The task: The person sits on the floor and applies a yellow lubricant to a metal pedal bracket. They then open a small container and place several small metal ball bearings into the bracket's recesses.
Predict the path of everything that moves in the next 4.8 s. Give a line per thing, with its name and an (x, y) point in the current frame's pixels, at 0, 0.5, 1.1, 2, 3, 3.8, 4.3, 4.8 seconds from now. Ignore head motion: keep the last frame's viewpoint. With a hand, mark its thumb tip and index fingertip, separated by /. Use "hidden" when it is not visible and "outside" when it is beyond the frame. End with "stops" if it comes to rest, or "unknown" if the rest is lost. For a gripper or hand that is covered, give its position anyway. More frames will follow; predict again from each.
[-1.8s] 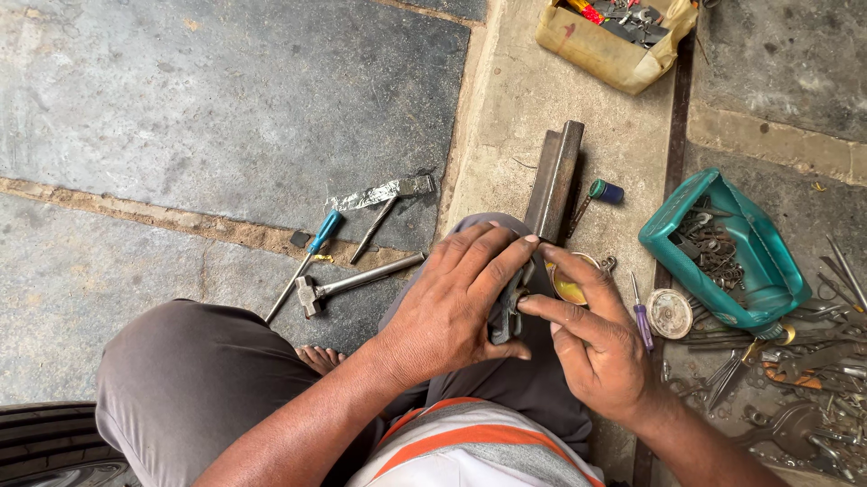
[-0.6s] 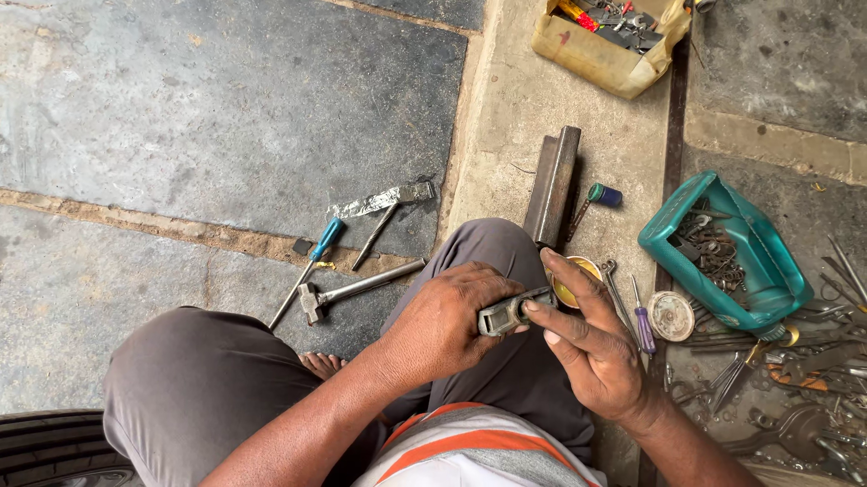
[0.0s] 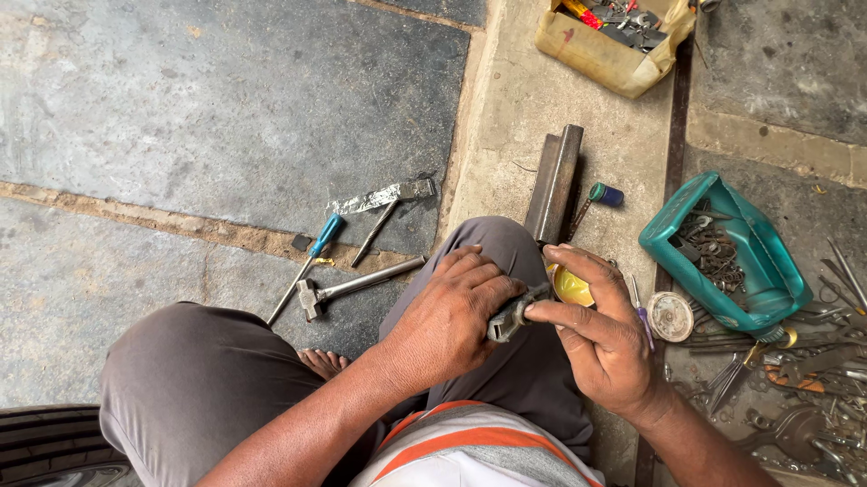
grey metal pedal bracket: (515, 313) (520, 278) (530, 279) (523, 281) (474, 264) (467, 263) stops
round white lid: (669, 317) (669, 317) (669, 317) (669, 317) (654, 308) (568, 283) (564, 277) (559, 279)
left hand: (499, 341)/(521, 284) (535, 330)/(520, 252) (535, 344)/(518, 257) (526, 335)/(519, 270) (496, 311)/(462, 249) (484, 309)/(455, 246) (484, 316)/(458, 253) (479, 312)/(452, 254)
right hand: (554, 318)/(529, 310) (570, 336)/(550, 286) (570, 355)/(556, 298) (598, 377)/(559, 298) (633, 310)/(683, 308) (547, 304)/(580, 260) (560, 295)/(555, 260) (561, 304)/(550, 255)

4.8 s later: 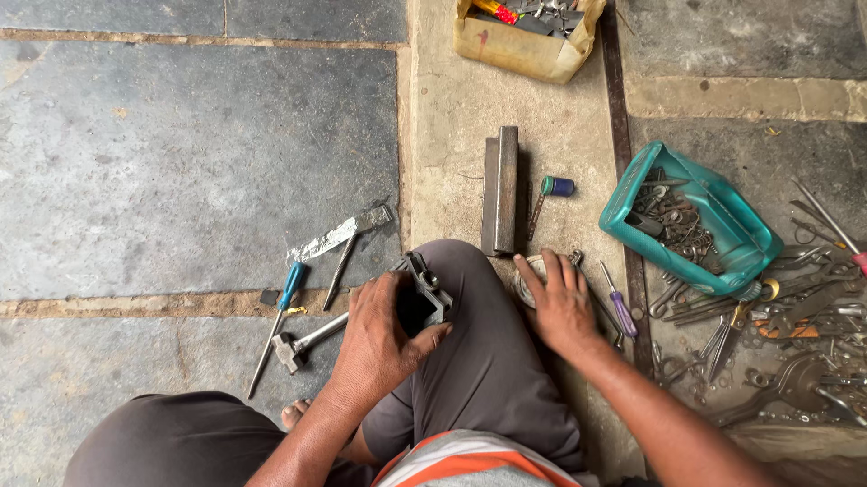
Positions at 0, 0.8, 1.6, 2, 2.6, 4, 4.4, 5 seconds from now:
grey metal pedal bracket: (423, 292) (422, 287) hidden hidden hidden (562, 302) stops
round white lid: (535, 277) (619, 170) stops
tub of yellow grease: (531, 284) (611, 176) stops
small blue container: (562, 187) (567, 187) (613, 313) (570, 309) (502, 367) (589, 365) (587, 332) (597, 332)
small green cap: (547, 185) (555, 189) (621, 310) (581, 304) (518, 376) (619, 356) stops
left hand: (443, 335)/(406, 282) (442, 317)/(406, 266) (566, 297)/(561, 280) (558, 293)/(572, 296) (486, 317)/(500, 333) (561, 308)/(582, 342) (581, 315)/(558, 317) (599, 358)/(578, 317)
right hand: (543, 302)/(521, 255) (572, 194)/(563, 166) (607, 313)/(620, 290) (568, 309)/(574, 307) (517, 388)/(504, 344) (606, 353)/(615, 329) (593, 328)/(574, 321) (592, 320)/(578, 323)

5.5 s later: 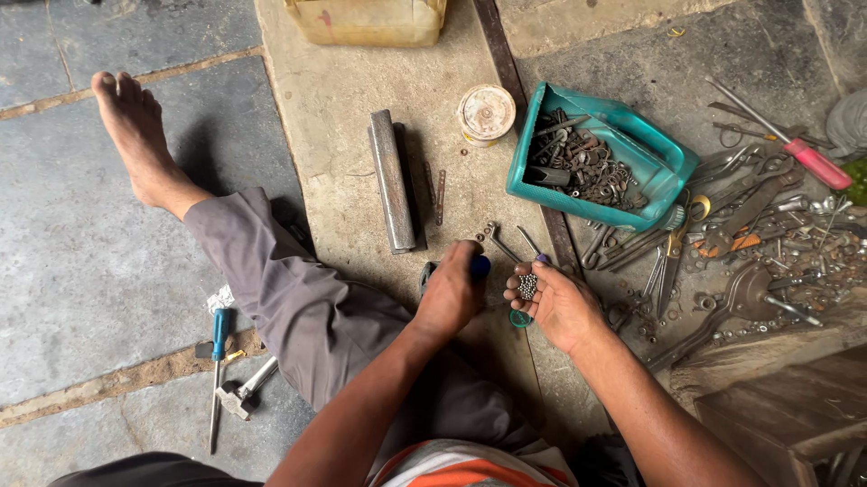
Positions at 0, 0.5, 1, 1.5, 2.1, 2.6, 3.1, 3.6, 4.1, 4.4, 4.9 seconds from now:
bunch of small steel ball bearings: (527, 285) (522, 299) (488, 333) (481, 340) (477, 342) (475, 340) (477, 341) (478, 350) (485, 346) stops
left hand: (480, 278)/(474, 250) (467, 274)/(467, 244) (447, 281)/(462, 275) (447, 285)/(478, 282) (445, 289)/(478, 284) (446, 287)/(480, 282) (447, 287)/(481, 283) (450, 287)/(491, 288) (450, 284)/(494, 287) (441, 280)/(490, 284) (438, 277)/(489, 282)
right hand: (538, 264)/(521, 270) (530, 288)/(516, 282) (489, 320)/(477, 314) (484, 337)/(468, 327) (477, 335)/(465, 328) (480, 335)/(462, 326) (474, 335)/(463, 327) (473, 324)/(462, 333) (479, 310)/(469, 328) (483, 318)/(474, 338) (490, 313)/(477, 329)

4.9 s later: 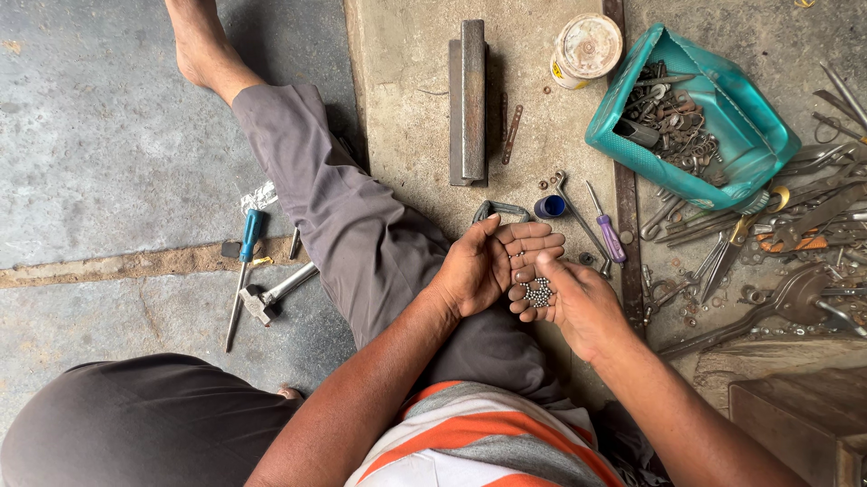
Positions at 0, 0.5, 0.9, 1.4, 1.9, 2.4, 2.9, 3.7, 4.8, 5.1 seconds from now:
bunch of small steel ball bearings: (538, 292) (535, 290) (534, 286) (540, 287) (548, 289) (547, 288) (548, 287) (572, 282) (554, 283) (547, 278)
left hand: (495, 212)/(547, 227) (493, 213)/(545, 228) (496, 216)/(545, 230) (493, 212)/(540, 223) (505, 235)/(537, 225) (503, 254)/(541, 221) (499, 230)/(545, 218) (550, 193)/(561, 183) (518, 224)/(555, 232) (521, 226)/(561, 234)
right hand: (544, 257)/(525, 272) (528, 288)/(518, 281) (526, 291)/(520, 284) (546, 272)/(530, 269) (550, 273)/(539, 268) (551, 276)/(537, 270) (552, 274)/(538, 267) (576, 271)/(565, 263) (557, 264)/(536, 265) (559, 264)/(536, 259)

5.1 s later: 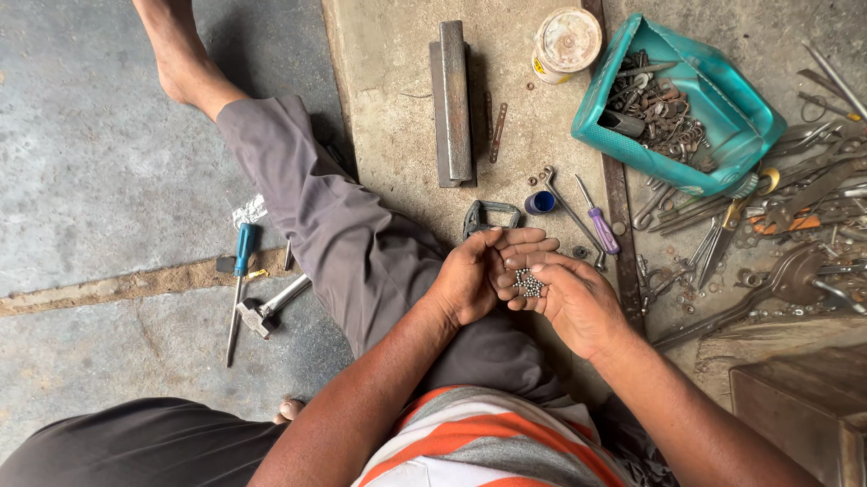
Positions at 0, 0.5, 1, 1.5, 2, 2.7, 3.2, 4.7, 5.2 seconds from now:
bunch of small steel ball bearings: (527, 283) (527, 279) (523, 276) (523, 276) (522, 277) (524, 280) (522, 280) (554, 229) (542, 256)
left hand: (498, 229)/(540, 235) (499, 221)/(547, 229) (493, 230)/(537, 237) (496, 223)/(545, 230) (494, 226)/(539, 233) (492, 227)/(538, 233) (492, 226)/(538, 233) (466, 220)/(502, 214) (463, 218)/(499, 211)
right hand: (538, 269)/(515, 264) (541, 259)/(513, 258) (543, 259)/(511, 252) (535, 272)/(508, 257) (534, 271)/(508, 259) (534, 254)/(512, 252) (531, 252)/(509, 252) (551, 194)/(540, 212) (536, 247)/(524, 237)

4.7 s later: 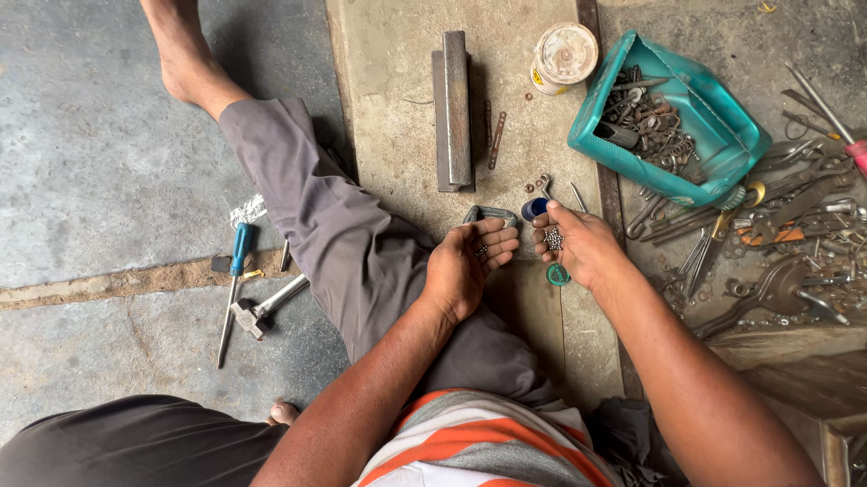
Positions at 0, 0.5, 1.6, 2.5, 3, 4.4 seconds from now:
bunch of small steel ball bearings: (553, 238) (542, 264) (513, 284) (515, 284) (513, 283) (475, 243)
left hand: (468, 226)/(503, 222) (465, 224)/(500, 219) (476, 224)/(518, 228) (479, 218)/(529, 231) (482, 226)/(517, 239) (473, 227)/(495, 220)
right hand: (551, 204)/(539, 222) (536, 255)/(525, 245) (527, 285)/(498, 265) (531, 246)/(498, 262) (525, 234)/(491, 251) (541, 209)/(538, 201)

